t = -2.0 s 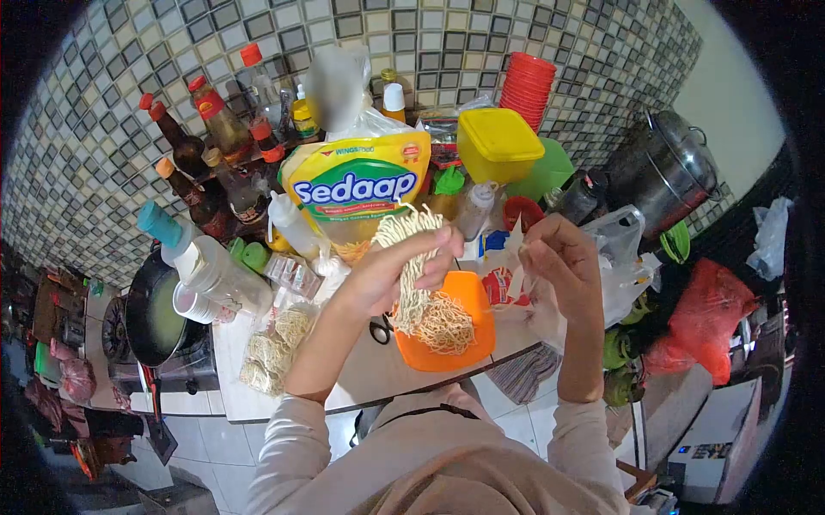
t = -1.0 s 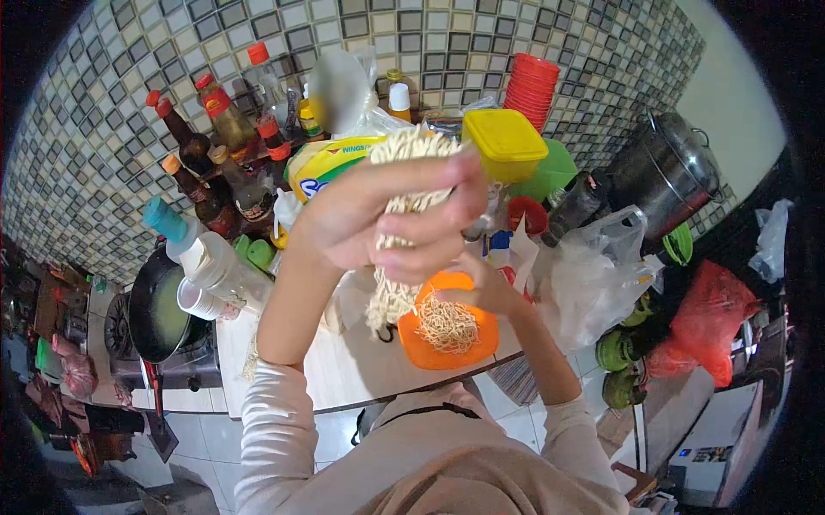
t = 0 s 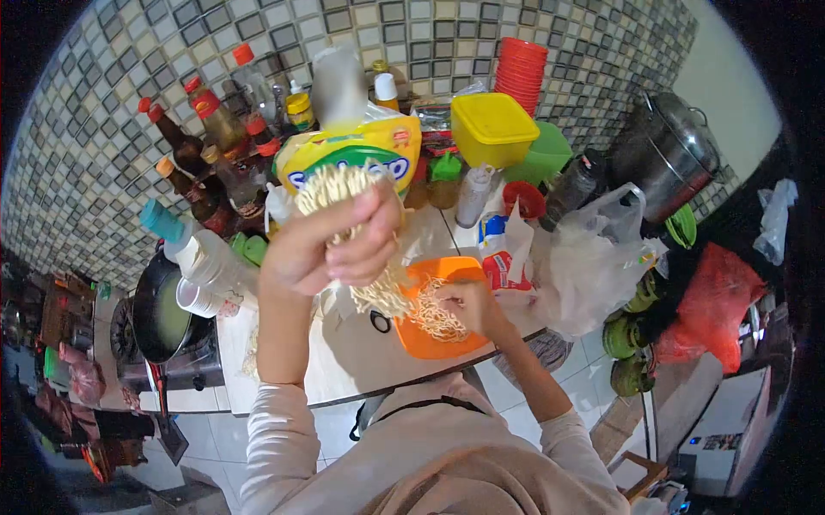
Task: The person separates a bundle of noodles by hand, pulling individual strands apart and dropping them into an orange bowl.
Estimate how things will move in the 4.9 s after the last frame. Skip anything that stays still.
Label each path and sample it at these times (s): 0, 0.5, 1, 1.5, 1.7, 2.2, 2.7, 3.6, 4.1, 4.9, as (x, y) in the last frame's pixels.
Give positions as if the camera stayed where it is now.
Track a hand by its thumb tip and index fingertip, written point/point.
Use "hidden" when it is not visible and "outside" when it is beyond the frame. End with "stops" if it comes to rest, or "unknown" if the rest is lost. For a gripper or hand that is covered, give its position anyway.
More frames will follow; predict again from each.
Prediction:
bundle of pale yellow noodles: (355, 232) (310, 252) (408, 240) (406, 261) (389, 253) (381, 241) (382, 236) (383, 243) (377, 245) (411, 252)
left hand: (367, 186)/(364, 230) (337, 220)/(364, 259) (400, 156)/(468, 176) (447, 225)/(469, 233) (427, 213)/(450, 219) (404, 196)/(434, 197) (408, 196)/(434, 199) (405, 207)/(429, 208) (397, 210)/(423, 211) (383, 194)/(452, 211)
right hand: (441, 305)/(441, 295) (472, 265)/(467, 257) (468, 198)/(470, 175) (427, 155)/(426, 145) (439, 208)/(439, 205) (451, 304)/(452, 295) (458, 303)/(457, 295) (447, 297)/(448, 289) (472, 235)/(471, 228) (418, 225)/(398, 196)

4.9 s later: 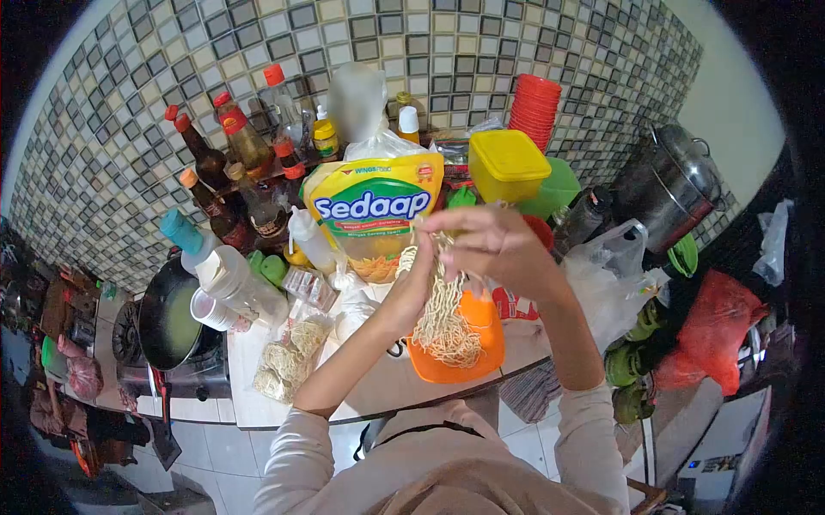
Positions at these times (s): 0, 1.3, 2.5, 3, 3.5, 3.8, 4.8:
bundle of pale yellow noodles: (437, 283) (405, 284) (441, 310) (414, 293) (408, 291) (406, 290) (423, 310)
left hand: (416, 229)/(474, 247) (417, 252)/(439, 257) (474, 302)/(469, 325) (445, 268)/(455, 286) (437, 266)/(446, 283) (432, 260)/(447, 281) (454, 292)/(458, 322)
right hand: (449, 260)/(430, 232) (466, 316)/(468, 312) (464, 258)/(460, 256) (456, 325)/(461, 323) (456, 329)/(462, 326) (469, 310)/(472, 304) (453, 291)/(449, 272)

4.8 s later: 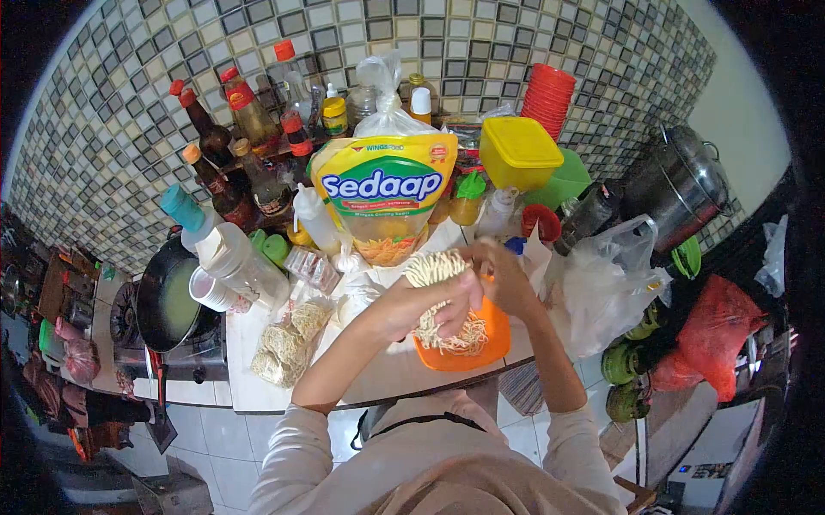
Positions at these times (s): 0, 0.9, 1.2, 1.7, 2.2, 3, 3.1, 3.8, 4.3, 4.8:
bundle of pale yellow noodles: (436, 292) (417, 275) (424, 276) (451, 296) (414, 277) (411, 273) (414, 276) stops
left hand: (470, 274)/(472, 306) (440, 243)/(452, 275) (453, 248)/(466, 267) (488, 294)/(490, 305) (436, 250)/(450, 280) (435, 245)/(449, 273) (437, 247)/(451, 276) (440, 245)/(453, 274) (440, 244)/(455, 275) (442, 251)/(456, 278)
right hand: (464, 275)/(460, 256) (478, 292)/(482, 290) (496, 276)/(497, 279) (487, 233)/(489, 238) (455, 312)/(458, 301) (471, 302)/(476, 290) (464, 310)/(464, 303) (472, 290)/(476, 288) (458, 324)/(455, 320) (469, 295)/(473, 291)

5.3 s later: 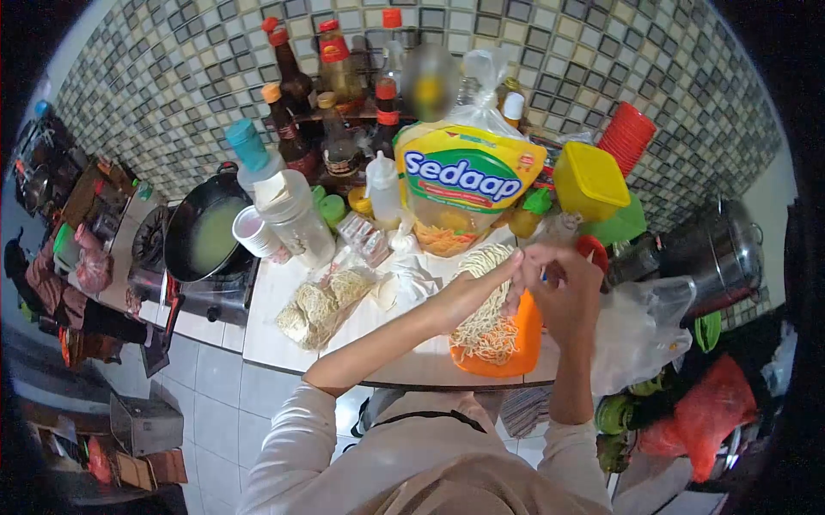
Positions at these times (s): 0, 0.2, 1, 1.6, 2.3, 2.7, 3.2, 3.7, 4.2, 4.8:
bundle of pale yellow noodles: (489, 291) (472, 286) (485, 258) (483, 261) (503, 288) (502, 293) (504, 293) (491, 272) (493, 264) (497, 278)
left hand: (517, 253)/(518, 297) (491, 236)/(514, 261) (500, 208)/(527, 243) (505, 225)/(528, 261) (524, 270)/(535, 291) (515, 261)/(534, 300) (532, 269)/(538, 319) (504, 232)/(526, 283) (504, 229)/(526, 278) (528, 260)/(533, 283)
right hand: (531, 264)/(537, 254) (500, 276)/(501, 260) (469, 357)/(471, 344) (529, 313)/(526, 312) (562, 253)/(563, 254) (537, 246)/(545, 238) (536, 250)/(540, 246) (486, 321)/(491, 317) (536, 305)/(537, 303) (579, 283)/(579, 283)

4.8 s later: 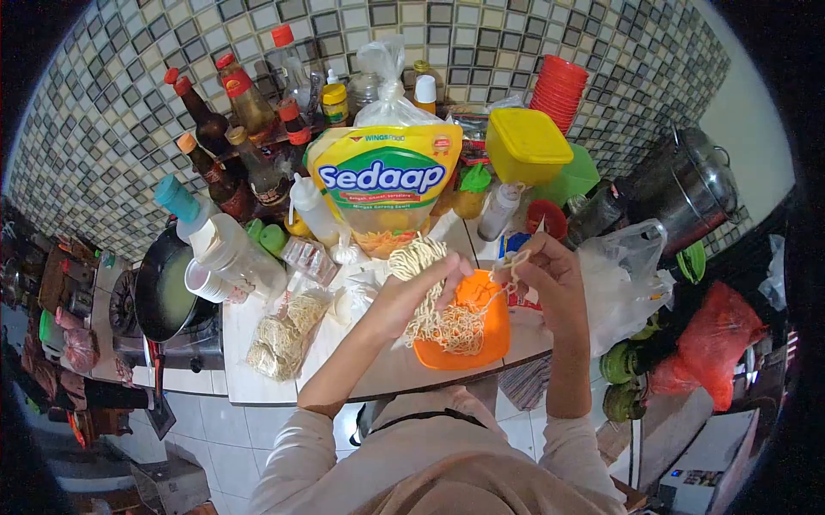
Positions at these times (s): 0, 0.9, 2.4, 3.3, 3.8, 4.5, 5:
bundle of pale yellow noodles: (423, 281) (444, 305) (431, 286) (440, 291) (420, 282) (418, 279) (408, 273)
left hand: (450, 254)/(465, 276) (480, 299)/(474, 324) (458, 258)/(475, 276) (474, 270)/(491, 280) (447, 254)/(469, 266) (437, 247)/(463, 268) (419, 236)/(447, 256)
right hand: (517, 263)/(519, 262) (535, 214)/(532, 203) (480, 312)/(483, 303) (466, 306)/(468, 294) (477, 312)/(472, 307) (483, 309)/(477, 303) (483, 314)/(480, 312)

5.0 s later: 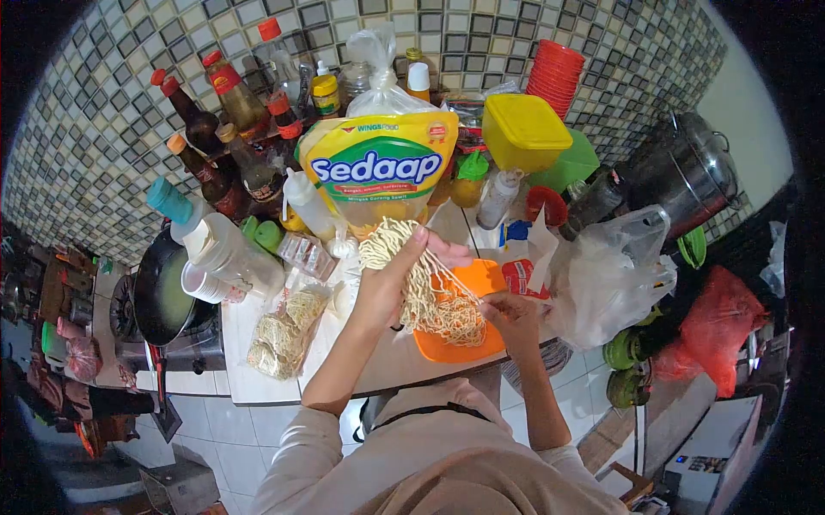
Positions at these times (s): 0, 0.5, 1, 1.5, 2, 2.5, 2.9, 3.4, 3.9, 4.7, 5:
bundle of pale yellow noodles: (406, 267) (403, 264) (395, 267) (374, 269) (418, 273) (419, 287) (425, 284) (432, 287) (435, 287) (427, 297) (408, 286)
left hand: (417, 228)/(447, 248) (407, 224)/(433, 239) (411, 230)/(433, 244) (385, 234)/(409, 252) (451, 246)/(463, 258) (447, 253)/(476, 277) (435, 241)/(471, 249) (446, 248)/(471, 256) (451, 245)/(476, 259) (470, 280)/(475, 277) (429, 258)/(422, 297)
right hand: (485, 305)/(482, 303) (484, 309)/(484, 301) (454, 317)/(456, 305) (482, 292)/(484, 290) (511, 244)/(505, 239) (466, 261)/(467, 267) (454, 291)/(458, 281) (460, 302)/(466, 278) (484, 295)/(483, 273) (456, 262)/(453, 252) (460, 271)/(459, 263)

